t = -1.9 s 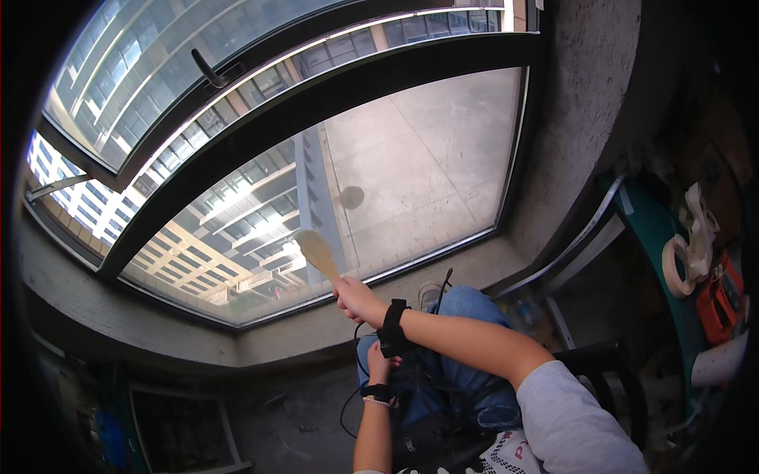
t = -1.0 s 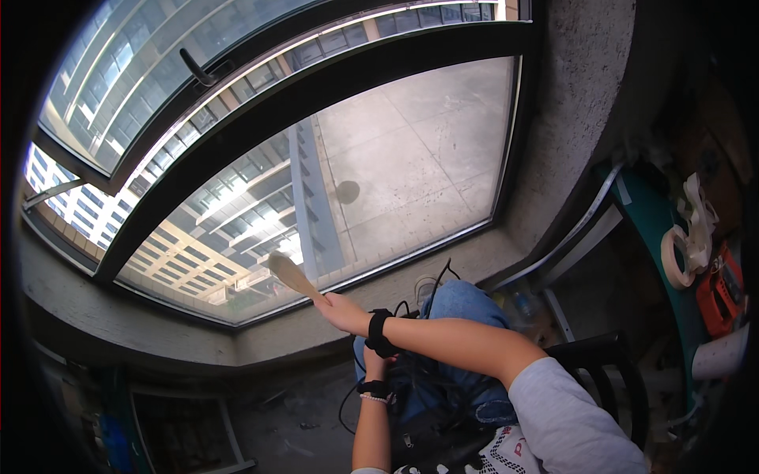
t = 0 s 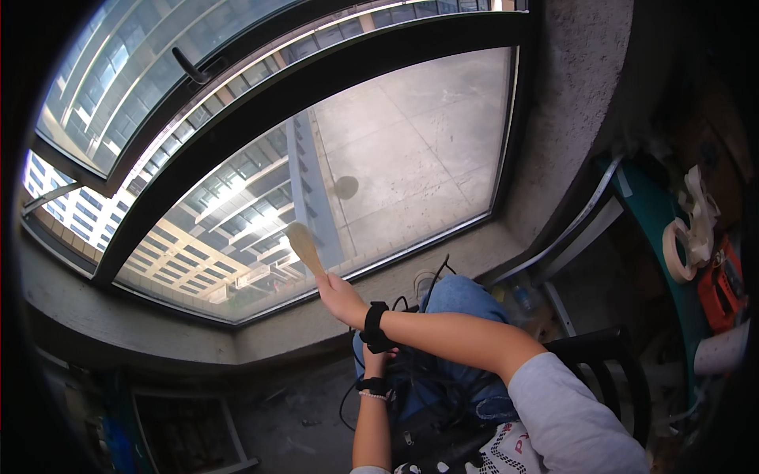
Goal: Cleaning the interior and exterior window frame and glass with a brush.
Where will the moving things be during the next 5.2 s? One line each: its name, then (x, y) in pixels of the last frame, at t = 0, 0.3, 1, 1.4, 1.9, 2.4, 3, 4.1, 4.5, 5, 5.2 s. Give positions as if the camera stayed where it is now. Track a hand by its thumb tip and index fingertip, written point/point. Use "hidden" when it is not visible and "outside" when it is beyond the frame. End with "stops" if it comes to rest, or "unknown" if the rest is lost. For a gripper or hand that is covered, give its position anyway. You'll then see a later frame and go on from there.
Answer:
wooden-handled paintbrush: (307, 251) (300, 246) (307, 249) (304, 244) (297, 239) (303, 283) (307, 273) (270, 258) (258, 235) (269, 226) (277, 237)
right hand: (319, 277)/(322, 291) (316, 279)/(318, 289) (323, 280)/(322, 293) (321, 276)/(319, 291) (315, 267)/(316, 281) (315, 300)/(326, 316) (317, 276)/(326, 285) (291, 263)/(301, 269) (293, 254)/(302, 262) (306, 241)/(315, 247) (311, 247)/(321, 252)

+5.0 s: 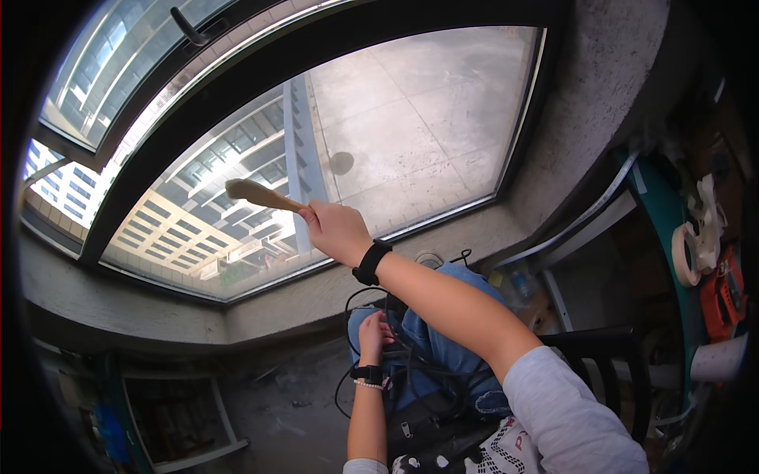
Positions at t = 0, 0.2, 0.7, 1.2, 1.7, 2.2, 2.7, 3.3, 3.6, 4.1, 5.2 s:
wooden-handled paintbrush: (264, 197) (273, 209) (280, 223) (286, 229) (284, 234) (305, 138) (286, 182) (310, 157) (412, 133) (473, 105) (534, 111)
right hand: (305, 214)/(314, 221) (310, 221)/(320, 227) (308, 225)/(319, 231) (307, 229)/(319, 237) (304, 234)/(320, 244) (322, 187)/(326, 185) (298, 215)/(307, 226) (329, 190)/(340, 202) (434, 159)/(440, 169) (483, 140)/(478, 157) (518, 139)/(507, 149)

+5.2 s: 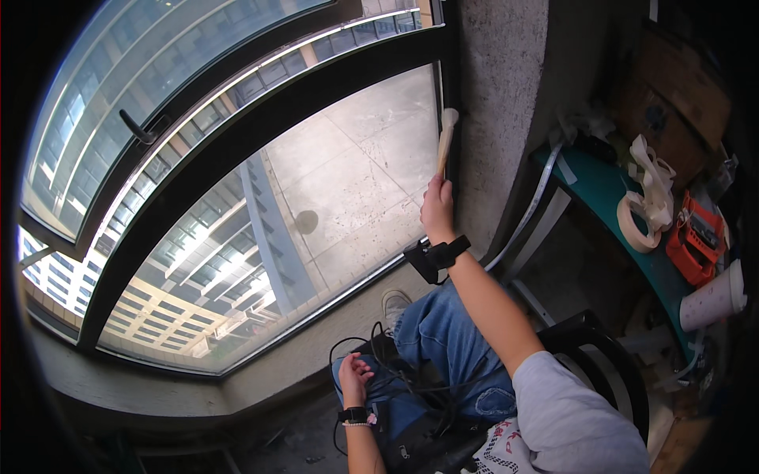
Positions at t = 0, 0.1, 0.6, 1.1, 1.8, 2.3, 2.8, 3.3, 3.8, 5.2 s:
wooden-handled paintbrush: (445, 143) (431, 154) (422, 160) (371, 189) (370, 190) (368, 192) (367, 194) (330, 300) (337, 274) (348, 204)
right hand: (434, 175)/(429, 186) (426, 182)/(421, 195) (409, 194)/(412, 200) (365, 234)/(375, 235) (363, 240)/(373, 236) (362, 242)/(372, 237) (362, 243)/(372, 238) (349, 302)/(361, 302) (358, 280)/(369, 277) (374, 230)/(382, 237)

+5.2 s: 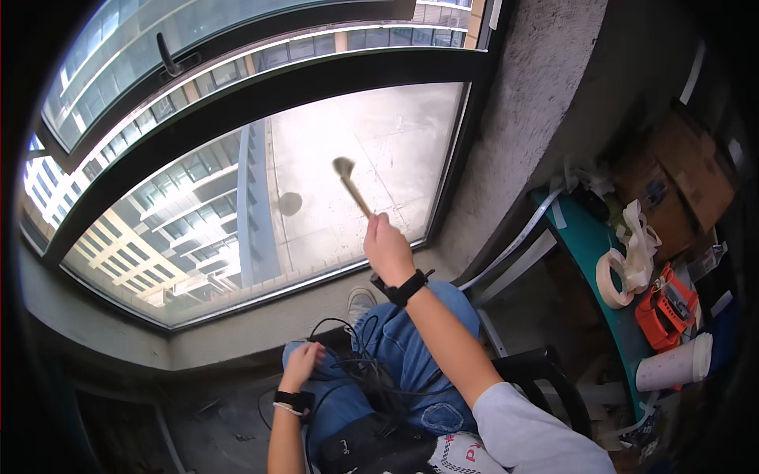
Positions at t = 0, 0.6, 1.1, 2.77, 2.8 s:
wooden-handled paintbrush: (353, 190) (385, 191) (414, 172) (358, 171) (362, 159)
left hand: (317, 345)/(322, 350) (332, 348)/(336, 352) stops
right hand: (371, 221)/(376, 230) (409, 209)/(413, 225) (417, 203)/(422, 210) (391, 205)/(390, 190) (388, 201)/(384, 182)

